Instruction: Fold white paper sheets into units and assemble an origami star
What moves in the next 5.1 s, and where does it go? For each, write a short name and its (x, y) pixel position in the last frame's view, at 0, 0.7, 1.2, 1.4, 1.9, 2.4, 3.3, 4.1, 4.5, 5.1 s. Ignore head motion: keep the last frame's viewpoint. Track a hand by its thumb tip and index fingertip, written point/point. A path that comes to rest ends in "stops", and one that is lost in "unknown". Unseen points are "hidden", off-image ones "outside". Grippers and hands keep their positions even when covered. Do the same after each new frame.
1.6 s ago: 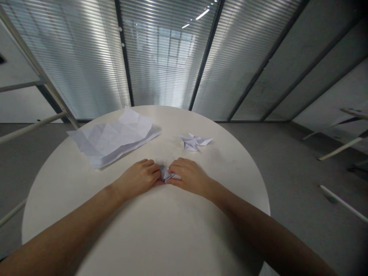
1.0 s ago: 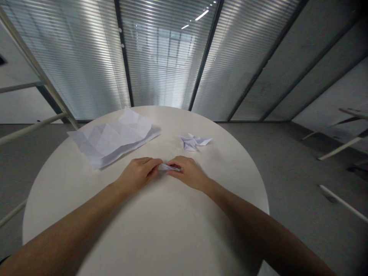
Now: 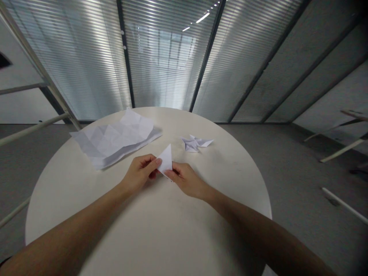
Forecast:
folded white paper unit: (166, 161) (165, 161) (173, 179) (173, 180) (168, 170) (168, 166) (167, 168) (167, 167) (164, 165) (166, 168)
left hand: (162, 159)/(157, 170) (161, 159)/(155, 169) (170, 171)/(160, 182) (169, 173)/(159, 183) (163, 163)/(159, 174) (173, 182)/(163, 171) (167, 172)/(163, 164) (165, 167)/(168, 160) (163, 164)/(161, 153) (167, 170)/(158, 171)
right hand: (165, 171)/(166, 179) (169, 170)/(175, 182) (179, 160)/(183, 173) (180, 158)/(184, 172) (170, 167)/(175, 174) (168, 168)/(174, 175) (171, 170)/(171, 162) (176, 167)/(171, 167) (171, 172)/(169, 168) (171, 170)/(173, 172)

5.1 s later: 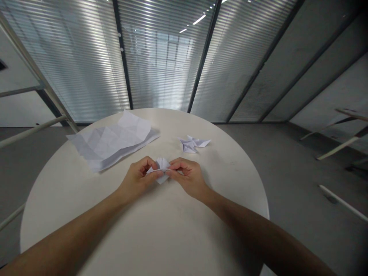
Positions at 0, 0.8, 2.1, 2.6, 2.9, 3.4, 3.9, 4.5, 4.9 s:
folded white paper unit: (162, 169) (162, 168) (163, 173) (162, 174) (163, 174) (164, 178) (163, 177) (163, 172) (162, 179)
left hand: (163, 172)/(155, 173) (162, 168)/(161, 157) (159, 176)/(159, 179) (158, 174)/(156, 173) (155, 172)/(156, 175) (153, 178)/(155, 181) (159, 180)/(154, 181) (161, 176)/(157, 177) (163, 176)/(157, 183)
right hand: (167, 171)/(169, 173) (167, 170)/(168, 157) (173, 175)/(168, 177) (169, 172)/(165, 165) (169, 172)/(169, 172) (174, 177)/(167, 179) (166, 182)/(168, 179) (164, 177)/(165, 176) (161, 188)/(173, 186)

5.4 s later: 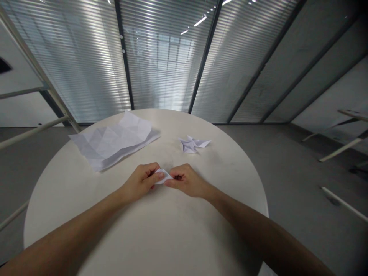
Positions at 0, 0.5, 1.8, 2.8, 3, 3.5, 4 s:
folded white paper unit: (164, 176) (163, 172) (163, 177) (164, 160) (163, 155) (164, 158) (157, 163)
left hand: (164, 173)/(158, 181) (163, 176)/(154, 186) (161, 173)/(161, 175) (148, 156)/(147, 158) (144, 151)/(142, 154) (147, 153)/(144, 156) (160, 173)/(156, 159)
right hand: (165, 182)/(179, 185) (166, 179)/(178, 182) (166, 176)/(168, 170) (182, 155)/(184, 157) (186, 152)/(186, 155) (184, 151)/(186, 155) (179, 157)/(181, 160)

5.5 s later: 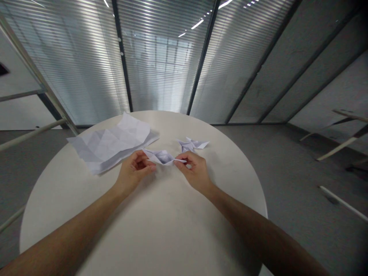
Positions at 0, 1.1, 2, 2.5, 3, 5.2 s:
folded white paper unit: (162, 157) (200, 152) (186, 151) (183, 150) (196, 152) (192, 152)
creased white paper sheet: (111, 141) (111, 141) (111, 141) (111, 142) (114, 131) (154, 170)
left hand: (157, 168)/(150, 156) (154, 165)/(151, 161) (132, 149)/(128, 142) (112, 158)/(109, 152) (100, 138)/(100, 139) (131, 186)/(133, 178)
right hand: (176, 161)/(177, 162) (210, 155)/(209, 156) (191, 161)/(187, 153) (185, 164)/(180, 155) (178, 168)/(172, 159) (178, 188)/(178, 170)

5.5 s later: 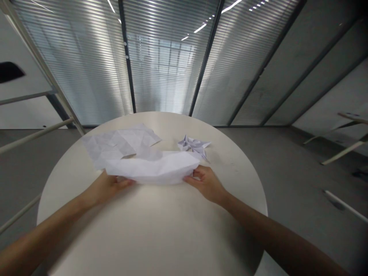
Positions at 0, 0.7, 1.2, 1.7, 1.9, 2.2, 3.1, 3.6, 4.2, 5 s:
creased white paper sheet: (155, 168) (155, 182) (158, 188) (162, 193) (162, 191) (163, 180) (165, 170) (166, 180) stops
left hand: (135, 181)/(135, 174) (138, 167)/(132, 157) (129, 174)/(131, 160) (131, 200)/(150, 185) (129, 197)/(151, 188) (136, 186)/(144, 183) (141, 182)/(163, 175) (161, 190)/(164, 165) (161, 171)/(164, 157) (162, 168)/(164, 163)
right hand: (184, 179)/(182, 173) (188, 175)/(186, 155) (185, 191)/(175, 179) (187, 202)/(175, 184) (187, 196)/(176, 182) (192, 193)/(183, 173) (185, 182)/(168, 164) (172, 200)/(167, 169) (178, 225)/(162, 207) (180, 205)/(169, 184)

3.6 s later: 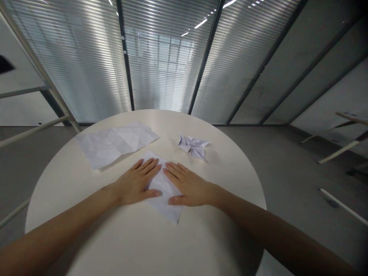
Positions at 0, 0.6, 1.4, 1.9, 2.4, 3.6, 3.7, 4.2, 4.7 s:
creased white paper sheet: (163, 184) (163, 184) (161, 185) (160, 169) (159, 166) (157, 165) (159, 165) (158, 163) (159, 160)
left hand: (157, 194)/(161, 166) (158, 174)/(162, 158) (159, 170)/(161, 165) (148, 185)/(153, 178) (145, 174)/(148, 174) (147, 176)/(153, 164) (147, 177)/(151, 162) (148, 177)/(146, 149) (150, 174)/(143, 144)
right hand: (170, 205)/(164, 172) (176, 235)/(158, 215) (178, 212)/(167, 188) (176, 185)/(168, 179) (175, 178)/(167, 168) (169, 173)/(161, 165) (173, 171)/(168, 167) (171, 175)/(167, 158) (174, 170)/(172, 147)

